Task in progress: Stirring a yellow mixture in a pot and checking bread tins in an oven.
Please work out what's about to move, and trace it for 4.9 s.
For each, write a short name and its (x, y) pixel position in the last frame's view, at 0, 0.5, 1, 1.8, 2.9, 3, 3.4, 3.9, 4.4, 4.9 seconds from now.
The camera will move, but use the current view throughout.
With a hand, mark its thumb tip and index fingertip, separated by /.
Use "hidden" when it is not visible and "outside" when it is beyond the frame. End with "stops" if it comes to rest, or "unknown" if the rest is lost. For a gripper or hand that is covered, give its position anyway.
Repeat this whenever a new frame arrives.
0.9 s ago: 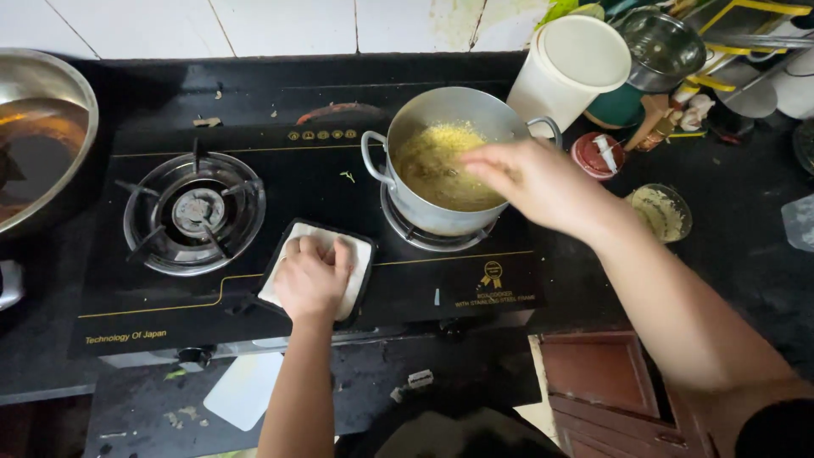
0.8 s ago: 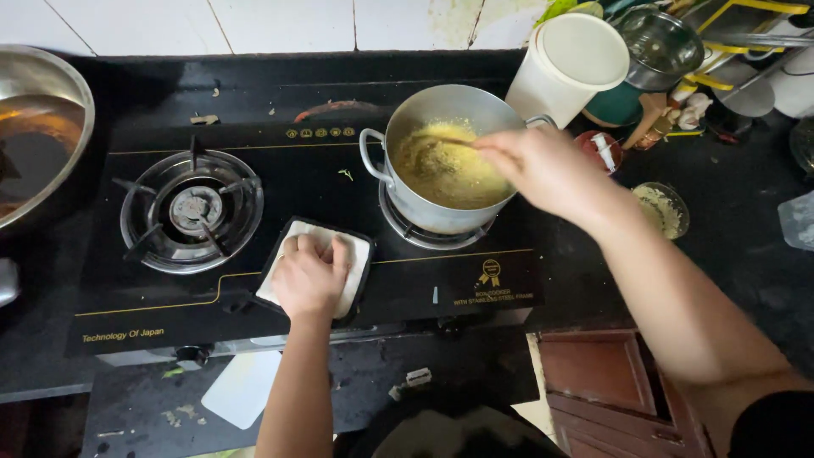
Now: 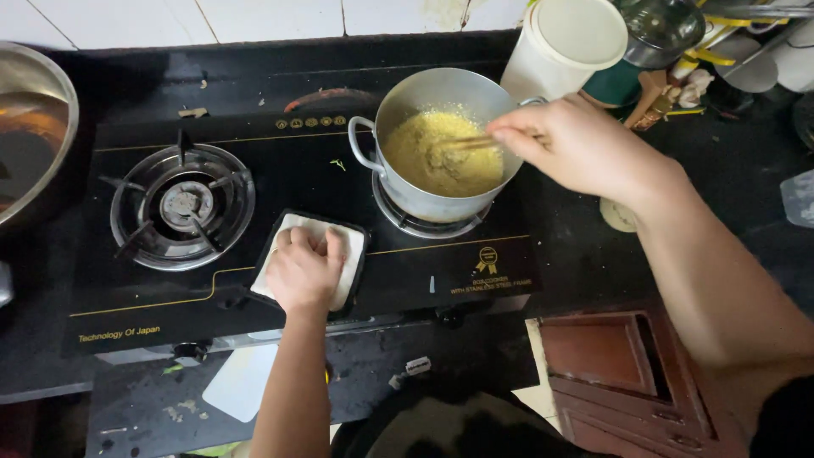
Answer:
wooden chopsticks: (481, 141) (489, 139) (517, 147) (507, 168) (516, 167) (492, 164) (475, 139) (445, 163) hidden hidden
right hand: (507, 140)/(490, 133) (507, 137)/(497, 130) (514, 134)/(505, 132) (502, 154)/(489, 151) (542, 141)/(517, 134) (514, 152)/(491, 145) (499, 149)/(481, 141) (467, 164)/(456, 168) (490, 133)/(487, 144) (489, 134)/(487, 147)

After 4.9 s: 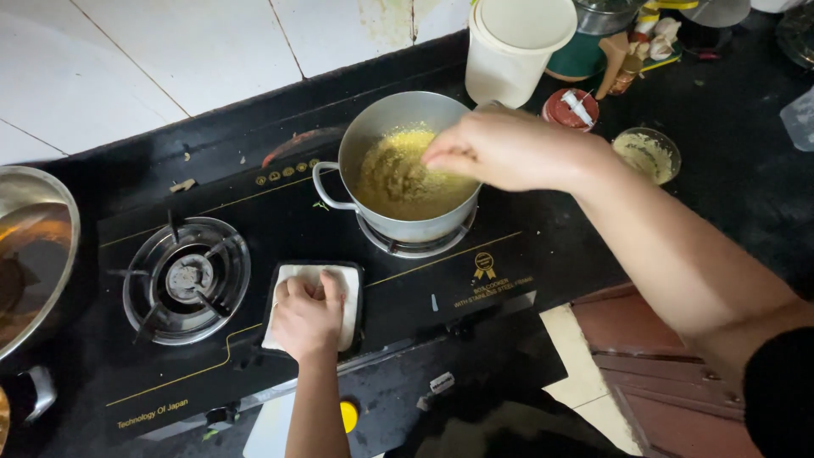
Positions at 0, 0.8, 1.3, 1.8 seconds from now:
wooden chopsticks: hidden (428, 164) (447, 152) (458, 155)
right hand: (434, 163)/(440, 172) (431, 156)/(425, 158) (456, 142)/(457, 150) (464, 144)/(465, 152)

